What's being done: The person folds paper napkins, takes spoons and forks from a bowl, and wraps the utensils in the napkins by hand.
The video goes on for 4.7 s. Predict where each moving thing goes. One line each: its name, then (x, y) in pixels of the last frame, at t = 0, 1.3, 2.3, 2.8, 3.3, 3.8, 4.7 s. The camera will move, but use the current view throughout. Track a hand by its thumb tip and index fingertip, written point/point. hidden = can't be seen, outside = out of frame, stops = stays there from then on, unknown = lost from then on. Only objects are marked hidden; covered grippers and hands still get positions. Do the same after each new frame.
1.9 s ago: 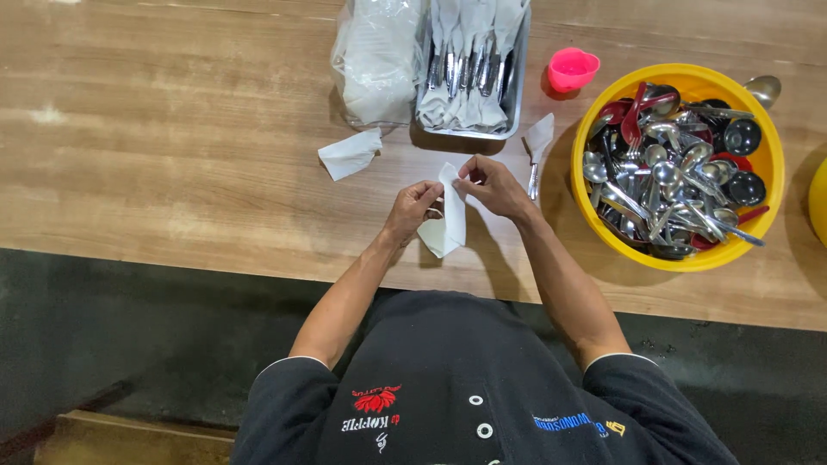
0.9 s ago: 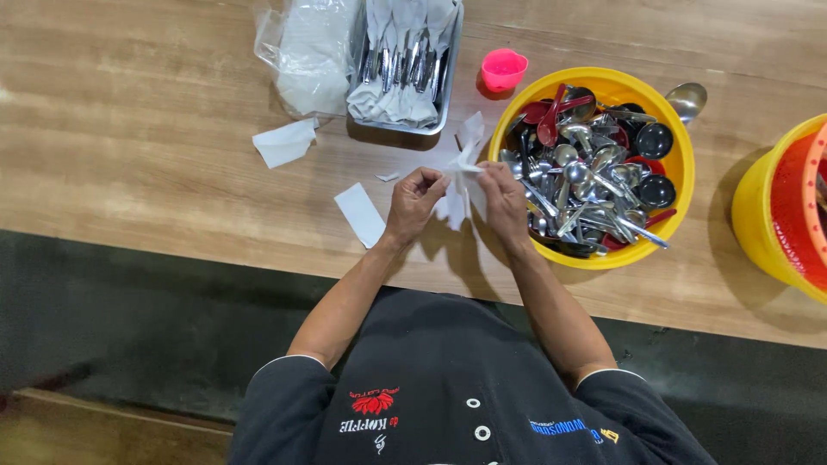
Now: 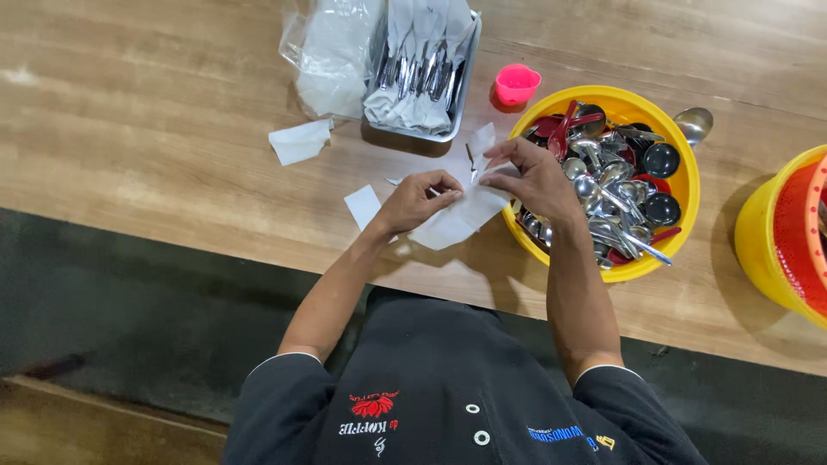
white paper napkin: (463, 213) (418, 207) (412, 212) (413, 199) (419, 199) (437, 163) (425, 178)
left hand: (460, 196)/(461, 191) (423, 173)/(423, 173) (425, 170)/(424, 166) (418, 160)/(421, 155) (423, 177)/(424, 167) (415, 166)/(406, 158) (397, 168)/(391, 165)
right hand: (487, 179)/(489, 159) (435, 167)/(436, 167) (442, 157)/(439, 161) (453, 152)/(445, 161) (463, 141)/(457, 151) (452, 166)/(446, 173) (456, 174)/(464, 169)

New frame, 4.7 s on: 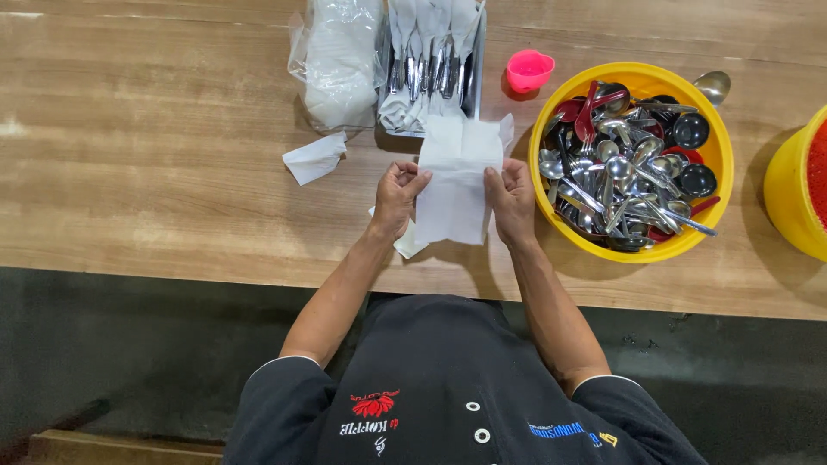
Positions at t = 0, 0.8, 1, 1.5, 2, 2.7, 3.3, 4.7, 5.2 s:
white paper napkin: (456, 178) (469, 185) (475, 181) (476, 196) (473, 171) (504, 169) (497, 147) (484, 155) (440, 141)
left hand: (427, 171)/(419, 167) (447, 183)/(445, 164) (446, 178)/(443, 170) (449, 172)/(446, 166) (453, 174)/(475, 169) (477, 197)/(494, 191) (484, 180)/(487, 164) (484, 187)/(487, 177) (441, 168)/(439, 160)
right hand: (489, 172)/(496, 166) (498, 183)/(505, 167) (504, 183)/(515, 178) (509, 186)/(508, 175) (481, 215)/(469, 207) (511, 206)/(522, 207) (506, 206)/(520, 193) (504, 181)/(502, 182) (563, 166)/(567, 163)

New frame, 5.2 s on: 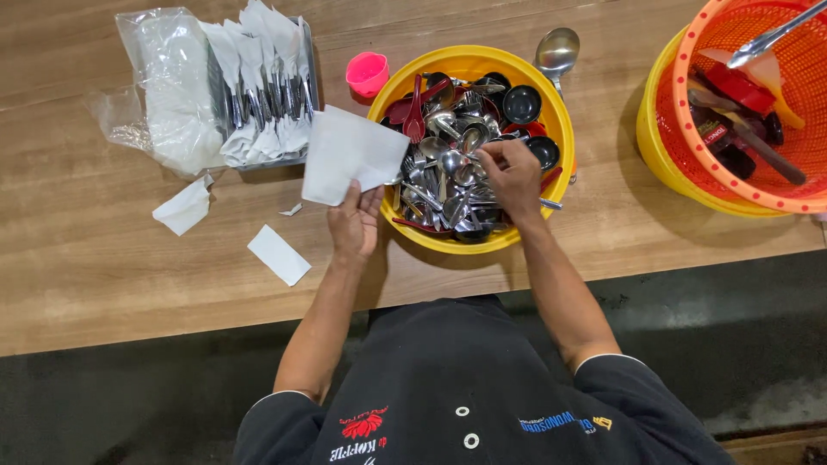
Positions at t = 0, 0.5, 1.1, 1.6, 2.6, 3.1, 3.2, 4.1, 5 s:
white paper napkin: (350, 155) (332, 144) (331, 148) (330, 148) (331, 141) (371, 138) (376, 137) (346, 148) (351, 145)
metal fork: hidden hidden hidden hidden (468, 127) (369, 164) (369, 167) (342, 185) (347, 182)
left hand: (355, 182)/(356, 172) (341, 173)/(341, 164) (338, 175)/(336, 166) (337, 177)/(336, 167) (336, 172)/(336, 162) (371, 177)/(370, 165) (373, 178)/(374, 167) (329, 176)/(335, 168) (334, 173)/(341, 168)
right hand: (475, 156)/(481, 152) (480, 170)/(481, 171) (473, 171)/(474, 170) (420, 175)/(433, 175) (471, 134)/(464, 118) (395, 191)/(394, 194) (391, 193)/(391, 197) (413, 165)/(418, 144) (456, 122)/(460, 121)

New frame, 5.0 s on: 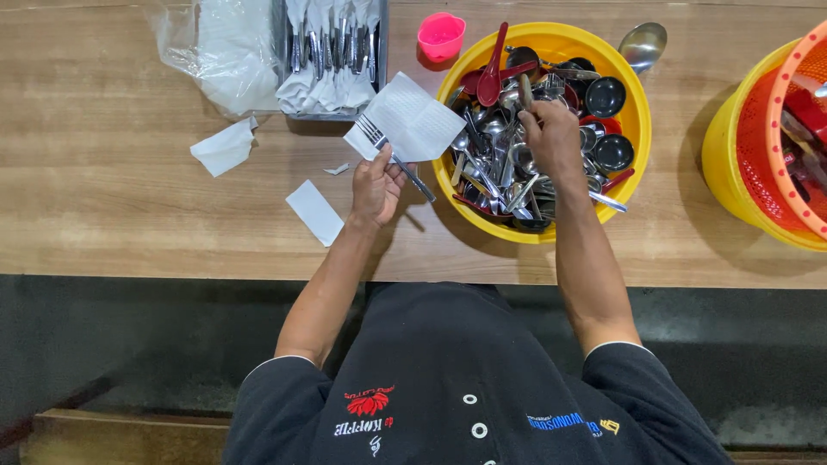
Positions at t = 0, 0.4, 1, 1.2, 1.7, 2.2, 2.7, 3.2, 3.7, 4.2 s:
white paper napkin: (407, 120) (410, 118) (412, 120) (408, 119) (404, 118) (399, 118) (411, 118) (415, 115) (438, 117) (432, 116)
metal fork: (397, 159) (399, 158) (401, 158) (398, 158) (396, 156) (390, 156) (401, 157) (404, 154) (420, 153) (418, 151)
metal spoon: hidden hidden hidden hidden hidden hidden hidden (533, 98) (543, 113) (498, 120)
metal spoon: hidden hidden hidden (489, 124) (513, 120) (533, 133) hidden hidden hidden hidden
left hand: (385, 147)/(392, 143) (389, 146)/(394, 142) (392, 145)/(397, 141) (388, 146)/(393, 141) (384, 144)/(390, 140) (379, 143)/(384, 138) (390, 143)/(397, 140) (394, 141)/(400, 137) (414, 143)/(421, 138) (413, 142)/(419, 137)
right hand: (521, 111)/(524, 111) (523, 125)/(526, 115) (490, 167)/(499, 172) (513, 150)/(503, 153) (544, 138)/(541, 141) (545, 142)/(554, 137) (480, 131)/(476, 125) (573, 59)/(572, 59) (548, 90)/(535, 90) (498, 124)/(501, 139)

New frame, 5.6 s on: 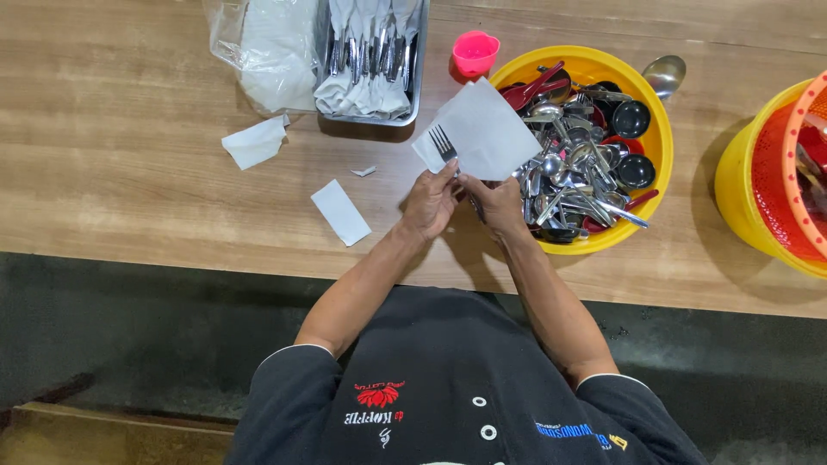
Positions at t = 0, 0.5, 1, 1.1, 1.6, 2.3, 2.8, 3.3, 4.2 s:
white paper napkin: (478, 132) (468, 128) (471, 128) (474, 128) (479, 135) (482, 136) (478, 141) (466, 139) (461, 151)
metal spoon: hidden hidden (489, 177) (490, 178) (481, 178) (487, 176) (492, 173) (461, 184) (445, 186)
left hand: (451, 163)/(459, 157) (445, 160)/(444, 154) (450, 159)/(451, 155) (450, 161)/(450, 155) (456, 165)/(457, 160) (438, 178)/(448, 162) (444, 163)/(442, 162) (439, 162)/(436, 156) (431, 171)/(438, 168)
right hand: (462, 178)/(464, 168) (465, 171)/(467, 176) (472, 174)/(471, 171) (472, 173)/(473, 169) (472, 176)/(474, 176) (470, 174)/(473, 175) (463, 181)/(465, 176) (453, 183)/(468, 179) (449, 203)/(448, 186)

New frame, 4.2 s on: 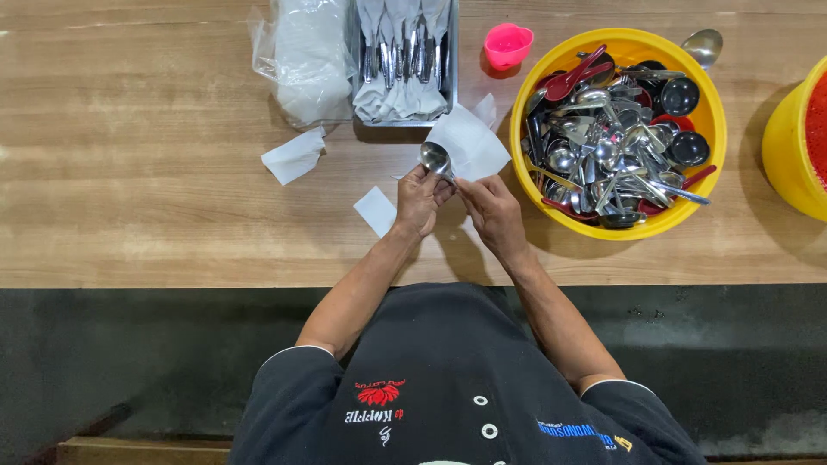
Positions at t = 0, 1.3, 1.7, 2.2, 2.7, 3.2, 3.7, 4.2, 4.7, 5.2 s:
white paper napkin: (468, 143) (469, 156) (472, 160) (468, 156) (458, 158) (453, 162) (442, 163) (442, 168) (440, 156) (435, 155)
metal spoon: (454, 180) (467, 191) (470, 198) (467, 192) (463, 190) hidden hidden hidden hidden hidden
left hand: (439, 167)/(445, 164) (448, 178)/(454, 178) (456, 181)/(463, 179) (453, 174)/(462, 168) (447, 174)/(454, 157) (455, 188)/(450, 174) (453, 180)/(452, 178) (455, 190)/(459, 182) stops
right hand: (460, 195)/(458, 178) (475, 204)/(473, 190) (476, 206)/(477, 203) (472, 195)/(473, 190) (469, 198)/(468, 192) (476, 198)/(475, 198) (467, 203)/(466, 193) (470, 204)/(468, 197) (464, 206)/(462, 195) (466, 199)/(458, 200)

